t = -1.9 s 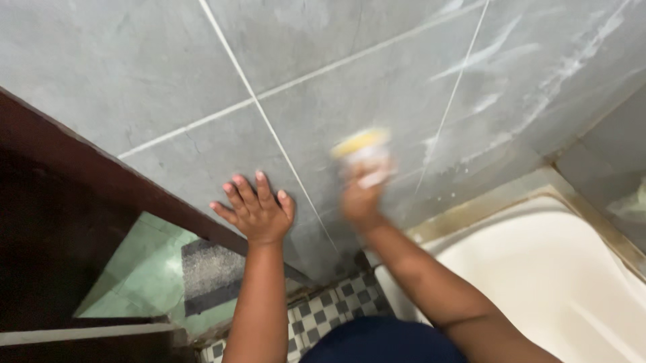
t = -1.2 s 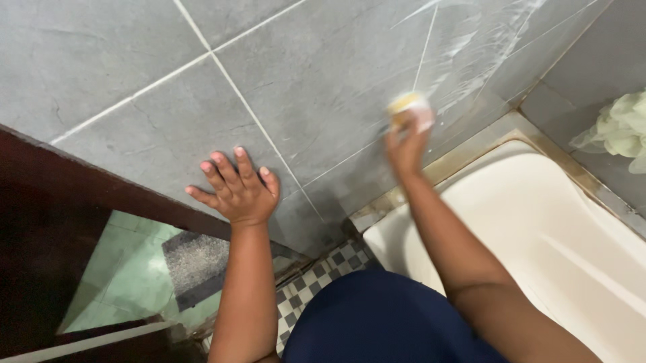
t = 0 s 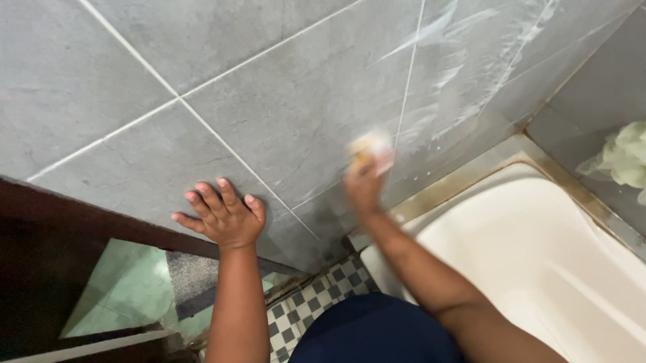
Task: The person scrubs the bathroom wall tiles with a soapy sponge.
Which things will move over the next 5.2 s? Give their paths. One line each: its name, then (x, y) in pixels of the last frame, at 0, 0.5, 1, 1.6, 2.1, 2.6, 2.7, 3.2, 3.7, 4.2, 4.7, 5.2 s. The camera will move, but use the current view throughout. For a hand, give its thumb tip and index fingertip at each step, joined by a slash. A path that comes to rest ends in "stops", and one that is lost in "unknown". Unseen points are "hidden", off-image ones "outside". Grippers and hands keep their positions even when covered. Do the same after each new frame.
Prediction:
soapy yellow and white scrubber: (371, 151) (354, 135) (307, 114) (226, 172) (188, 168) (265, 184) (241, 123) (268, 152) (308, 122) (397, 136) (403, 132) (415, 110)
left hand: (244, 196)/(219, 180) (243, 198)/(220, 181) (242, 199)/(218, 183) (240, 202)/(216, 187) (243, 201)/(230, 190) (243, 221)/(204, 202) (251, 225)/(213, 202) (253, 225)/(210, 211) (254, 223)/(211, 212) (258, 223)/(217, 210) (254, 225)/(223, 205) (253, 224)/(227, 205)
right hand: (356, 161)/(364, 148) (365, 140)/(373, 129) (305, 131)/(316, 113) (233, 188)/(223, 187) (206, 192)/(187, 187) (279, 197)/(260, 198) (256, 136)/(240, 132) (292, 182)/(272, 182) (320, 142)/(313, 133) (387, 148)/(389, 134) (391, 142)/(403, 123) (397, 124)/(409, 105)

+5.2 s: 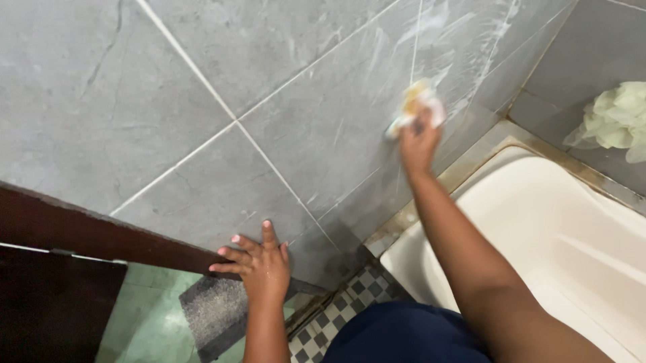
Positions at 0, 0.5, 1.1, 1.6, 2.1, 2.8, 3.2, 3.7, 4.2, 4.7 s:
soapy yellow and white scrubber: (419, 106) (425, 59) (400, 27) (371, 70) (246, 142) (272, 199) (318, 176) (328, 188) (344, 188) (334, 206)
right hand: (405, 122)/(412, 102) (410, 82)/(417, 59) (377, 61)/(385, 34) (357, 95)/(367, 72) (255, 182)/(244, 161) (279, 217)/(278, 215) (321, 190)/(326, 180) (337, 199)/(338, 188) (347, 204)/(347, 201) (346, 215)/(343, 207)

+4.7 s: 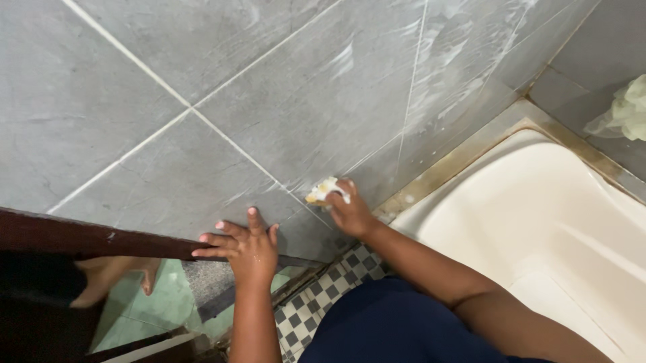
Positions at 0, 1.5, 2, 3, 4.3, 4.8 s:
soapy yellow and white scrubber: (326, 191) (241, 191) (178, 201) (261, 227) (247, 178) (193, 188)
left hand: (279, 222)/(250, 211) (270, 227)/(253, 209) (280, 265)/(254, 236) (273, 279)/(234, 258) (266, 258)/(234, 235) (266, 259)/(233, 239)
right hand: (338, 201)/(335, 192) (259, 211)/(237, 211) (209, 221)/(180, 221) (272, 237)/(254, 235) (263, 197)/(244, 199) (218, 209)/(196, 209)

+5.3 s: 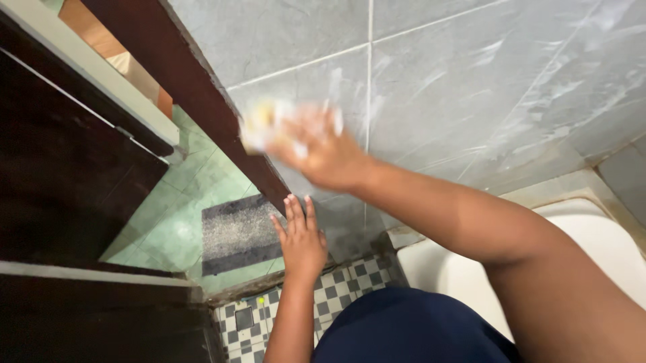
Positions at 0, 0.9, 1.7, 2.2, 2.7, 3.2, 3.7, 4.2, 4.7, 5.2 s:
soapy yellow and white scrubber: (279, 125) (530, 101) (346, 197) (347, 198) (357, 197) (355, 193) (369, 189) (365, 179) (351, 175) (336, 164)
left hand: (318, 232)/(305, 198) (314, 211)/(292, 182) (321, 212)/(298, 197) (322, 213)/(299, 197) (322, 217)/(296, 199) (324, 217)/(300, 199) (324, 219)/(300, 200) (317, 214)/(292, 196) stops
right hand: (288, 155)/(271, 145) (503, 120)/(532, 99) (352, 211)/(352, 210) (349, 212)/(346, 207) (361, 212)/(361, 201) (361, 212)/(357, 204) (388, 195)/(389, 183) (382, 187)/(381, 175) (378, 178)/(380, 172) (352, 180)/(345, 176)

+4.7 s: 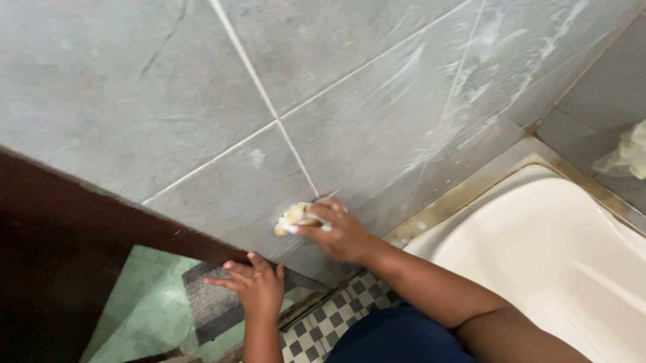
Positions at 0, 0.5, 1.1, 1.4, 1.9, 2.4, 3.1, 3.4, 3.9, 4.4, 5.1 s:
soapy yellow and white scrubber: (297, 217) (275, 214) (301, 179) (360, 91) (219, 225) (213, 252) (237, 209) (284, 244) (312, 221) (354, 196) (343, 202)
left hand: (284, 260)/(247, 258) (282, 257)/(248, 253) (280, 261)/(244, 255) (281, 264)/(244, 260) (276, 261)/(245, 259) (274, 258)/(245, 239) (263, 274)/(249, 259) (259, 272)/(235, 257) (273, 261)/(247, 245) (276, 258)/(241, 245) (289, 254)/(247, 249)
right hand: (324, 212)/(324, 206) (295, 225)/(287, 223) (313, 184)/(311, 179) (355, 124)/(349, 109) (238, 242)/(214, 244) (230, 261)/(203, 264) (256, 232)/(236, 233) (291, 253)/(278, 255) (316, 231)/(304, 236) (347, 206)/(346, 200) (336, 217)/(339, 201)

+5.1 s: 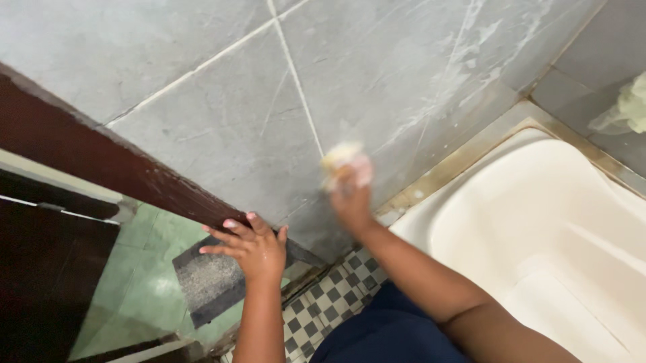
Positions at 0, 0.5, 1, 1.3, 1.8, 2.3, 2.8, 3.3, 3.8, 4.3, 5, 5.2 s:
soapy yellow and white scrubber: (345, 164) (394, 129) (440, 137) (431, 133) (441, 148) (446, 140) (449, 132) (440, 146) (413, 167) (401, 183) (414, 140) (414, 153)
left hand: (289, 221)/(244, 214) (294, 221)/(250, 212) (349, 233)/(333, 205) (370, 218)/(364, 187) (381, 218)/(377, 187) (353, 228)/(363, 202) (354, 219)/(366, 197) (354, 221)/(367, 198) (360, 224)/(369, 199) (381, 227)/(382, 194) (359, 239)/(355, 203) (358, 239)/(355, 203)
right hand: (338, 181)/(341, 163) (377, 150)/(390, 129) (431, 145)/(444, 130) (417, 148)/(427, 131) (430, 154)/(444, 137) (435, 148)/(445, 137) (434, 150)/(451, 134) (425, 166)/(442, 153) (400, 181)/(415, 167) (386, 190)/(395, 177) (393, 164)/(407, 147) (396, 167)/(413, 149)

